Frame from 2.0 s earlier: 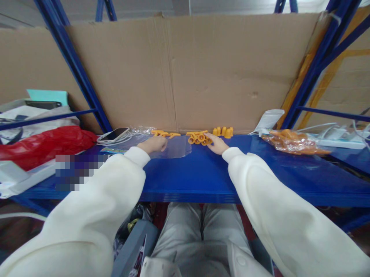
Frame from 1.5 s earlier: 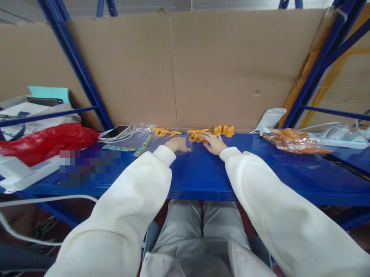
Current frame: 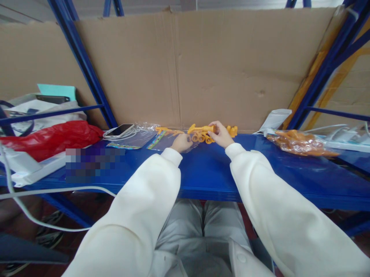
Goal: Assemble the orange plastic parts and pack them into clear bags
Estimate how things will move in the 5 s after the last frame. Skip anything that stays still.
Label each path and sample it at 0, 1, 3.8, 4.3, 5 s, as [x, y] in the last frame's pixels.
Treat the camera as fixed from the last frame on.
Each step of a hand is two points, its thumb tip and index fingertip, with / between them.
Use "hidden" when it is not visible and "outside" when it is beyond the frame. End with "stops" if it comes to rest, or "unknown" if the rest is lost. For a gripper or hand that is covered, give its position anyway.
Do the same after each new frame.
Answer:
clear plastic bag with printed header: [172, 142] [180, 143] [188, 148] stops
orange plastic horn-shaped assembly: [202, 129] [202, 141] [182, 150] stops
left hand: [190, 142]/[191, 143] [200, 136]/[201, 138] [182, 135]/[184, 133] [184, 135]/[181, 132] [183, 135]/[179, 131]
right hand: [208, 132]/[206, 125] [194, 149]/[195, 145] [187, 152]/[189, 150] [203, 143]/[202, 143] [214, 138]/[214, 137]

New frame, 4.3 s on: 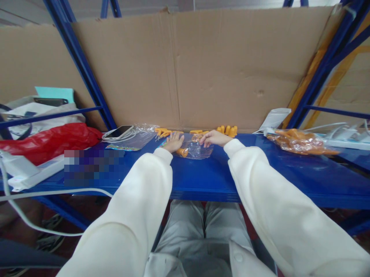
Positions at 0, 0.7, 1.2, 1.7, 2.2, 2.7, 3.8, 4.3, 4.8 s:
orange plastic horn-shaped assembly: hidden [210, 138] [215, 131] [216, 134] [203, 141] [195, 143] [192, 142] [188, 140] [186, 141]
left hand: [183, 136]/[180, 132] [181, 135]/[178, 132] [181, 136]/[176, 132] [179, 135]/[175, 133] [179, 135]/[175, 132] [183, 137]/[178, 133] [186, 137]/[182, 132] [173, 128]/[172, 127] [175, 126]/[180, 130]
right hand: [201, 143]/[200, 143] [213, 138]/[213, 137] [219, 132]/[220, 128] [216, 126]/[218, 124] [206, 139]/[211, 135] [197, 140]/[206, 136] [196, 147]/[189, 142] [195, 145]/[188, 143] unknown

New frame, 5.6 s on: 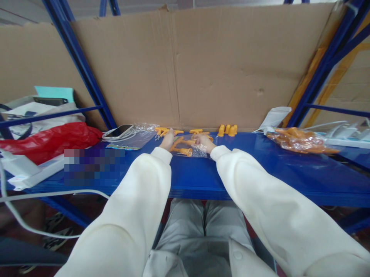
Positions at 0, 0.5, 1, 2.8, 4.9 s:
right hand: [190, 145]/[190, 139] [187, 146]/[192, 146] [186, 150]/[185, 149] [209, 147]/[209, 145] [222, 144]/[222, 145]

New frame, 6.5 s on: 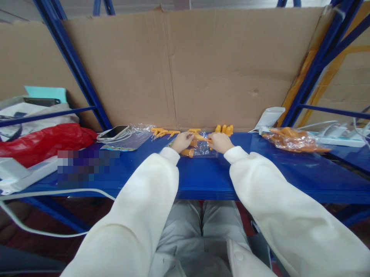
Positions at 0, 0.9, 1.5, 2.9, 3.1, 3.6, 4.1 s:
clear plastic bag with printed header: [194, 148] [195, 151] [194, 149] [193, 148] [193, 148] [194, 147] [186, 150]
orange plastic horn-shaped assembly: [202, 138] [197, 143] [198, 143] [198, 144] [198, 144] [196, 140] [196, 140]
left hand: [193, 135]/[195, 136] [197, 136]/[199, 138] [191, 134]/[194, 133] [191, 140]/[193, 135] [189, 141]/[193, 135] [190, 144]/[190, 135] [180, 145]/[181, 138]
right hand: [209, 142]/[208, 141] [201, 146]/[198, 146] [203, 145]/[199, 143] [199, 150]/[201, 150] [199, 149]/[200, 151] [212, 130]/[209, 134] unknown

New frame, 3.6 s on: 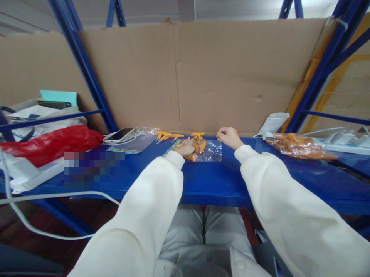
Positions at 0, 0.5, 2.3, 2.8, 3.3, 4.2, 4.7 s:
clear plastic bag with printed header: [198, 151] [190, 153] [201, 146] stops
orange plastic horn-shaped assembly: [198, 135] hidden [235, 144] [233, 141] [231, 141] [227, 141] [222, 146]
left hand: [194, 148]/[194, 138] [184, 149]/[185, 142] [196, 143]/[196, 135] [193, 144]/[195, 144] [193, 145]/[198, 147] [192, 145]/[198, 146] [184, 143]/[187, 140]

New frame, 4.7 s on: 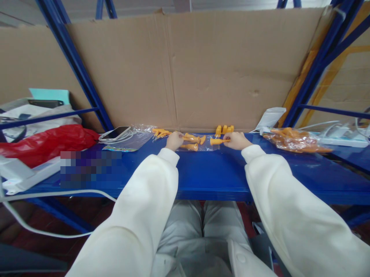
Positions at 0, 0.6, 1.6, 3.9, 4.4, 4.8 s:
orange plastic horn-shaped assembly: [220, 142] [210, 141] [202, 143] [198, 143] stops
orange plastic horn-shaped assembly: hidden [241, 142] [241, 142] [226, 135] [213, 139] [206, 141]
right hand: [225, 142]/[222, 142] [215, 143]/[210, 142] [206, 143]/[202, 139] [230, 138]/[227, 137] [216, 141]/[214, 140] [208, 144]/[208, 143]

